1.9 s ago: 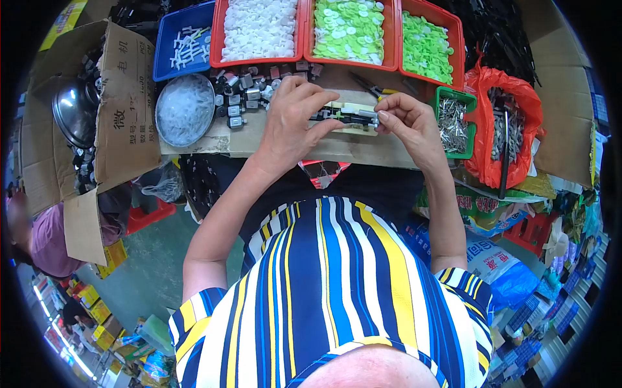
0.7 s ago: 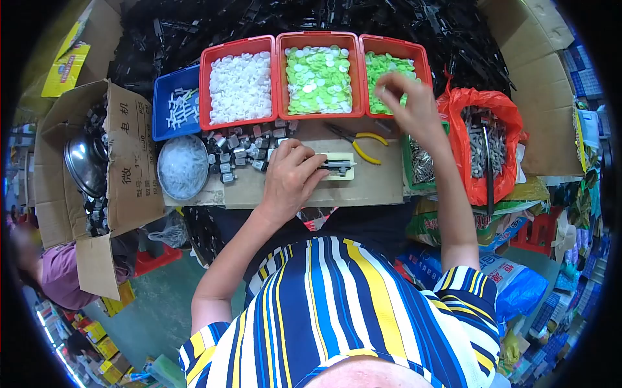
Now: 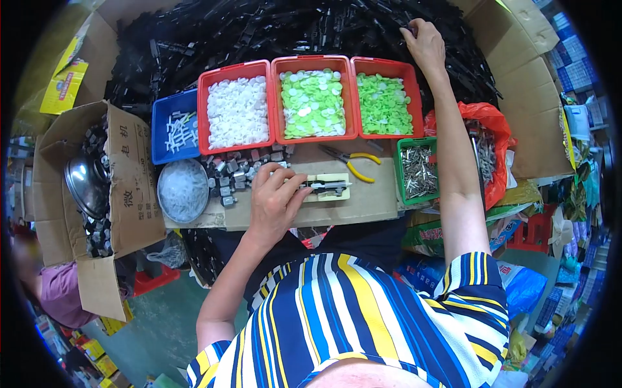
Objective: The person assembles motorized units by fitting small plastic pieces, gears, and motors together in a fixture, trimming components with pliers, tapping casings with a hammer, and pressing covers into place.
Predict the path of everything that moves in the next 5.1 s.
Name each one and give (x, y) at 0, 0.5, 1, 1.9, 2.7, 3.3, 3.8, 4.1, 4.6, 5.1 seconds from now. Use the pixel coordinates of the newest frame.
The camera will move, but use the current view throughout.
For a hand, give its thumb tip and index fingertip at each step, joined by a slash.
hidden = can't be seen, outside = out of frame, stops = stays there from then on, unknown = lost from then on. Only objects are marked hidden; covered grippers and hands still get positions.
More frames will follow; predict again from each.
black plastic cover: hidden (418, 32) (372, 73) (309, 187) (317, 187) stops
black and yellow hammer: (477, 160) (477, 160) (477, 160) (477, 160) (477, 160) (482, 152) (357, 198) (357, 198) (351, 201) (323, 196)
left hand: (306, 191)/(303, 179) (306, 189)/(304, 176) (328, 164)/(321, 143) (266, 172)/(264, 164) (307, 212)/(295, 174) (328, 221)/(309, 174) (328, 219)/(308, 175) (328, 220)/(307, 175) (332, 223)/(308, 178) (336, 232)/(318, 197)
right hand: (397, 31)/(409, 25) (412, 35)/(425, 32) (375, 78)/(374, 72) (321, 198)/(322, 181) (393, 165)/(402, 143) (479, 155)/(485, 153) (366, 210)/(364, 199) (366, 210)/(363, 197) (358, 213)/(360, 200) (331, 209)/(326, 192)

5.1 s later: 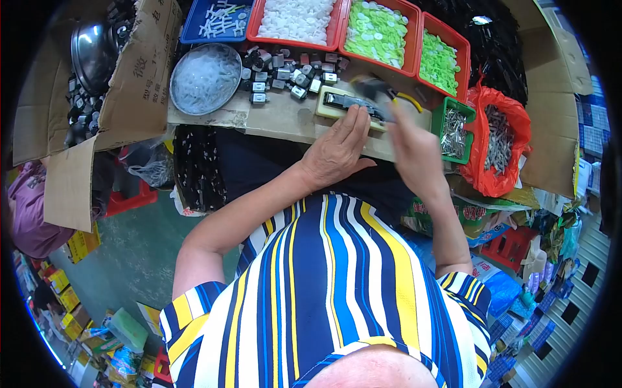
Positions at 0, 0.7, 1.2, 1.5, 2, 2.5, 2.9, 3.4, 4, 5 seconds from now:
black casing with motor and gears: (350, 106) (350, 106) (350, 106) (350, 106) (350, 106) (350, 106) (372, 112) (361, 87) (331, 89) (348, 143)
black plastic cover: (350, 102) (350, 102) (350, 102) (350, 102) (350, 102) (350, 102) (372, 109) (361, 85) (331, 87) (348, 143)
black and yellow hammer: (387, 112) (388, 114) (426, 135) (461, 138) (403, 131) (433, 133) (496, 135) (493, 154) stops
yellow-handled pliers: (397, 95) (397, 95) (397, 95) (397, 95) (397, 95) (397, 95) (397, 95) (397, 95) (402, 101) (396, 142)
left hand: (368, 164)/(364, 120) (351, 146)/(348, 110) (360, 137)/(360, 106) (360, 138)/(361, 107) (361, 138)/(362, 106) (363, 137)/(361, 106) (364, 130)/(365, 102) (358, 99)/(367, 78) (349, 89)/(350, 70) (372, 136)/(367, 149)
right hand: (388, 128)/(388, 110) (393, 129)/(396, 121) (417, 145)/(420, 137) (444, 145)/(444, 134) (411, 141)/(413, 140) (429, 142)/(431, 139) (490, 137)/(489, 135) (488, 130)/(491, 126) (409, 117)/(411, 108) (406, 152)/(405, 146)

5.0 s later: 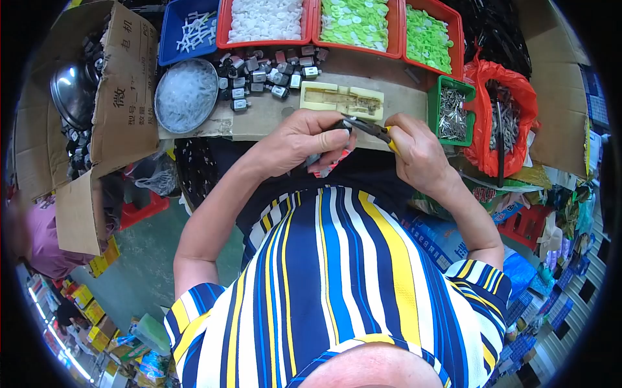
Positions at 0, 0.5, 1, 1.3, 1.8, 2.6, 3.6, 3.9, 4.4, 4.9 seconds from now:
black casing with motor and gears: (326, 144) (343, 132) (339, 129) (320, 167) (238, 159) (211, 177) hidden hidden hidden hidden
black plastic cover: (326, 144) (343, 132) (339, 129) (320, 167) (238, 159) (212, 177) hidden hidden hidden hidden
yellow-handled pliers: (383, 134) (388, 138) (382, 138) (381, 146) (382, 92) (385, 84) (380, 80) stops
left hand: (350, 133)/(348, 146) (360, 138)/(350, 140) (360, 135)/(343, 141) (341, 135)/(345, 166) (257, 161)/(254, 166) (219, 176)/(208, 169) (284, 123)/(285, 101) (269, 121)/(270, 101) (271, 118)/(271, 100) (278, 116)/(277, 98)
right hand: (396, 142)/(393, 137) (401, 150)/(397, 142) (395, 151)/(391, 145) (393, 155)/(389, 148) (393, 111)/(390, 95) (392, 97)/(385, 79) outside outside outside outside

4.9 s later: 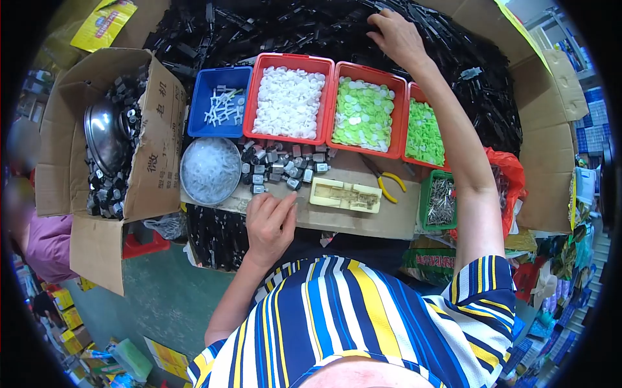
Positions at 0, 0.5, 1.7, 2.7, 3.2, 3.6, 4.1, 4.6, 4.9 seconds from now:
black plastic casing half: hidden (365, 72) (346, 190) (381, 141) stops
black plastic casing half: hidden (353, 78) (306, 94) (311, 106) (341, 200) (339, 193) stops
small silver motor: hidden hidden hidden (291, 187) (288, 184) (293, 193) (307, 199) (310, 187) (324, 191)
left hand: (292, 208)/(293, 194) (298, 203)/(300, 188) (286, 205)/(286, 193) (294, 198)/(292, 186) (294, 192)/(289, 185) (291, 201)/(290, 187) (303, 204)/(304, 192) (312, 193)/(311, 183) (312, 197)/(315, 187)
right hand: (372, 27)/(370, 18) (382, 85)/(374, 75) (357, 202)/(350, 194) (328, 112)/(329, 108) (354, 214)/(349, 206) (356, 207)/(353, 201) (342, 205)/(338, 194) (333, 198)/(337, 187) (329, 198)/(332, 188)

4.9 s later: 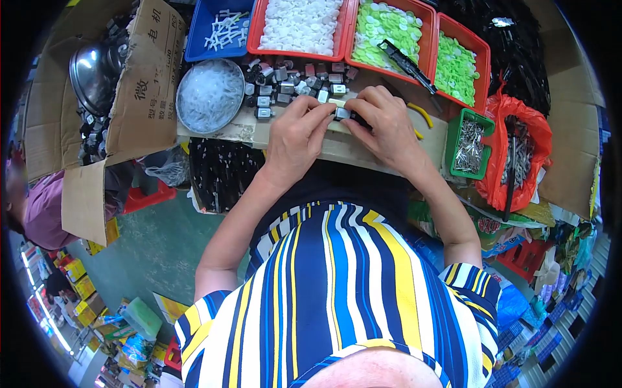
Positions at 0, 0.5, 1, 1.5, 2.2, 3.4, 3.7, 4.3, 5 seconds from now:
black plastic casing half: (358, 118) (360, 120) (377, 126) (377, 126) (377, 126) (377, 126) (377, 126) (371, 121) (361, 119)
small white gear: hidden hidden hidden hidden (324, 12) (379, 110) (380, 126) (359, 119) (356, 118)
thin metal pin: hidden hidden hidden hidden hidden (386, 117) (386, 128) (361, 122) (358, 119)
left hand: (327, 119)/(331, 107) (333, 129)/(343, 115) (324, 72)/(327, 63) (327, 36)/(334, 28) (325, 26)/(317, 22) (370, 109)/(373, 106) (381, 135)/(384, 116) (346, 142)/(352, 122) (348, 144)/(357, 125)
right hand: (348, 122)/(352, 110) (350, 123)/(352, 110) (466, 132)/(469, 127) (474, 144)/(477, 142) (476, 138)/(478, 140) (389, 119)/(394, 110) (388, 131)/(393, 124) (368, 120)/(372, 115) (366, 121)/(369, 115)

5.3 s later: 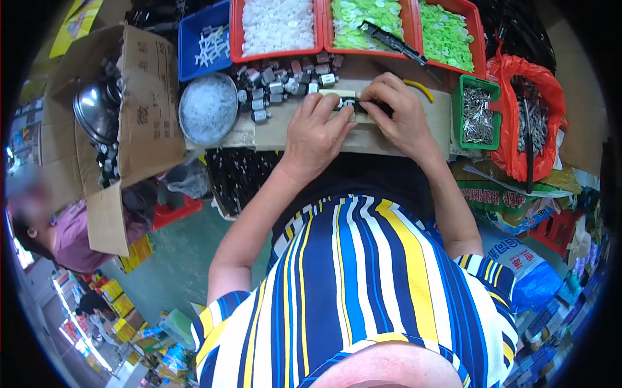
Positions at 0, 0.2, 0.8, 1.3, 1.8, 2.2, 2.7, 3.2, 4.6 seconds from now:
flat white gear: hidden hidden hidden hidden (356, 16) (378, 50) (384, 67) (379, 95) (359, 107)
thin metal pin: hidden hidden hidden (489, 111) (468, 95) (402, 61) (387, 69) (385, 98) (361, 107)
left hand: (349, 126)/(351, 109) (349, 128)/(351, 109) (352, 68)/(357, 55) (349, 27)/(351, 22) (352, 24)/(351, 19) (371, 53)/(365, 51) (376, 74)/(381, 64) (370, 96)/(367, 91) (358, 128)/(361, 114)
right hand: (369, 106)/(372, 99) (423, 103)/(427, 95) (479, 109)/(482, 108) (490, 115)/(493, 111) (471, 101)/(473, 94) (411, 71)/(412, 60) (394, 76)/(395, 61) (391, 96)/(387, 71) (367, 107)/(371, 103)

